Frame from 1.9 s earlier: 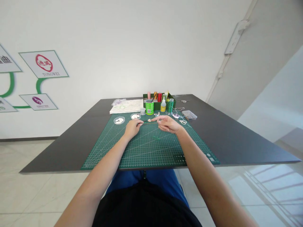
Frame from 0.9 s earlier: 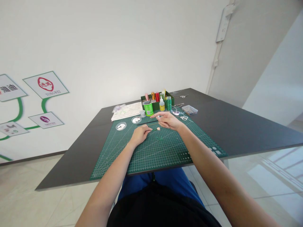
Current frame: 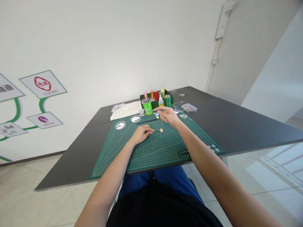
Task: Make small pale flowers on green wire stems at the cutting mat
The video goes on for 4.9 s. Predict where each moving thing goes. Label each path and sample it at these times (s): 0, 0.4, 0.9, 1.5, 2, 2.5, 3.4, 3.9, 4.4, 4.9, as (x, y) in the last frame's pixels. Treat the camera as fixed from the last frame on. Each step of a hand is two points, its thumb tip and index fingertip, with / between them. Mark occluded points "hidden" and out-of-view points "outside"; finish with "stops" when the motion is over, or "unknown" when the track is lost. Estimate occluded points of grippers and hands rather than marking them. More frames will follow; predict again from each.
pale flower on green wire stem: (159, 131) (160, 131) (161, 131) (160, 128) (158, 125) (152, 119) (142, 116) (139, 117) stops
left hand: (152, 132)/(156, 132) (154, 133)/(157, 133) (155, 133)/(157, 133) (155, 132)/(155, 131) (154, 130)/(153, 129) (149, 125)/(149, 123) (142, 120)/(141, 116) (139, 119)/(139, 116) stops
right hand: (157, 111)/(153, 111) (157, 110)/(155, 110) (158, 111)/(156, 112) (160, 114)/(158, 114) (161, 115)/(158, 116) (159, 117)/(157, 118) (158, 119)/(155, 121) (158, 120)/(154, 122) (157, 122)/(153, 125) (156, 126)/(153, 128)

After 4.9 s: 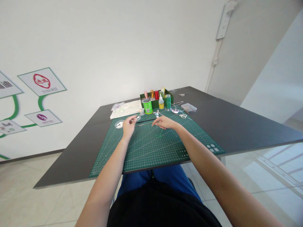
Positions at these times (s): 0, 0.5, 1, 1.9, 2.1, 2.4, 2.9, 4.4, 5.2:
pale flower on green wire stem: (137, 118) (138, 117) (140, 118) (152, 127) (151, 132) (149, 142) (151, 150) (159, 159) (148, 149)
thin green thread: (160, 133) hidden hidden hidden hidden hidden hidden (152, 151) (160, 167)
left hand: (137, 119)/(137, 116) (136, 120)/(137, 118) (137, 122)/(140, 119) (144, 130)/(148, 129) (143, 138)/(148, 135) (139, 150)/(145, 145) (138, 158)/(147, 153) (143, 163)/(152, 159) (139, 158)/(145, 149)
right hand: (156, 125)/(152, 127) (154, 129)/(150, 131) (152, 131)/(149, 134) (146, 146)/(146, 149) (146, 155)/(146, 162) (145, 176)/(144, 184) (149, 179)/(145, 181) (156, 144)/(151, 144) (156, 154)/(151, 158)

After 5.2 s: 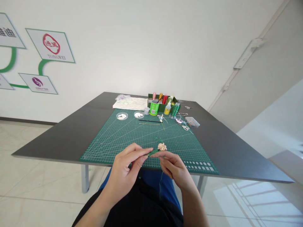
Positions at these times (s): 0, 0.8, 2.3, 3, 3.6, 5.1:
pale flower on green wire stem: (157, 150) (155, 153) (141, 143) (141, 142) (141, 142) (162, 157)
thin green thread: (160, 170) (153, 159) (166, 148) (166, 152) (176, 154) hidden
left hand: (145, 156)/(154, 149) (146, 157)/(151, 155) (138, 154)/(139, 146) (138, 153)/(139, 146) (139, 153)/(139, 146) (151, 159)/(159, 156)
right hand: (159, 156)/(152, 159) (159, 163)/(149, 160) (184, 153)/(178, 152) (185, 153)/(181, 157) (204, 157)/(200, 159) (147, 170)/(150, 144)

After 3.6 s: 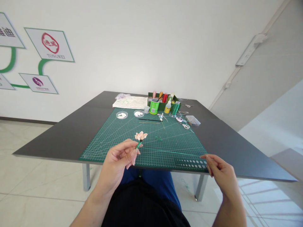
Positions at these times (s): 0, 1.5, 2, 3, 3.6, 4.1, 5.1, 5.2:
pale flower on green wire stem: (140, 141) (162, 156) (161, 154) (155, 147) (154, 145) (154, 145) (156, 149) (156, 149)
thin green thread: (176, 153) hidden hidden (147, 153) (147, 155) (145, 161) (147, 170) (147, 170)
left hand: (137, 152)/(137, 145) (150, 158)/(158, 155) (148, 156)/(156, 154) (145, 152)/(152, 148) (143, 151)/(149, 149) (143, 150)/(148, 149) (144, 153)/(152, 149) (145, 153)/(152, 149)
right hand: (205, 156)/(200, 158) (146, 169)/(149, 143) (145, 165)/(145, 146) (154, 161)/(146, 156) (153, 169)/(145, 160) (153, 178)/(142, 170) (159, 192)/(144, 182) (159, 192)/(143, 183)

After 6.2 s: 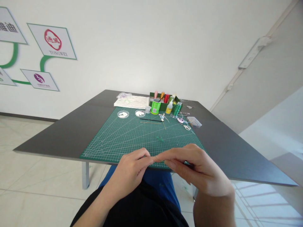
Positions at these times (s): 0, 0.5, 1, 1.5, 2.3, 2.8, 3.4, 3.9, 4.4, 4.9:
pale flower on green wire stem: (163, 160) (165, 164) (166, 163) (165, 161) (159, 150) (157, 147) stops
thin green thread: (155, 157) (156, 151) (156, 148) (155, 149) (152, 151) (150, 152) (150, 159) (149, 165) (149, 170) (150, 174)
left hand: (148, 161)/(157, 163) (149, 162)/(160, 161) (151, 162)/(159, 162) (150, 162)/(159, 159) (146, 154)/(153, 151) (144, 152)/(151, 149) (145, 149)/(148, 149) (143, 149)/(146, 147) (143, 149)/(145, 147) (142, 151)/(148, 148)
right hand: (167, 162)/(151, 160) (164, 139)/(153, 140) (160, 134)/(151, 133) (156, 137)/(149, 136) (154, 149)/(148, 147) (154, 156)/(147, 155) (156, 167)/(150, 166) (155, 176)/(148, 175) (156, 188)/(148, 182) (158, 200)/(149, 191)

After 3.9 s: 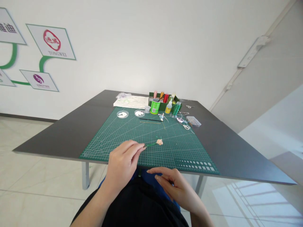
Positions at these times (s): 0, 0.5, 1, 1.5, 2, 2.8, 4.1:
pale flower on green wire stem: (154, 144) (153, 144) (155, 145) (156, 147) (158, 148) (160, 151) (165, 159)
thin green thread: (148, 164) (148, 169) (148, 173) (149, 176) (150, 181) (151, 174) (155, 142)
left hand: (142, 149)/(144, 147) (141, 149)/(144, 146) (141, 150)/(146, 147) (142, 150)/(147, 149) (144, 152)/(148, 150) (144, 153)/(150, 151) (148, 158)/(155, 158)
right hand: (154, 175)/(147, 174) (155, 187)/(147, 181) (157, 199)/(148, 190) (155, 205)/(145, 199) (156, 213)/(145, 212) (162, 195)/(145, 193) (163, 129)/(153, 127)

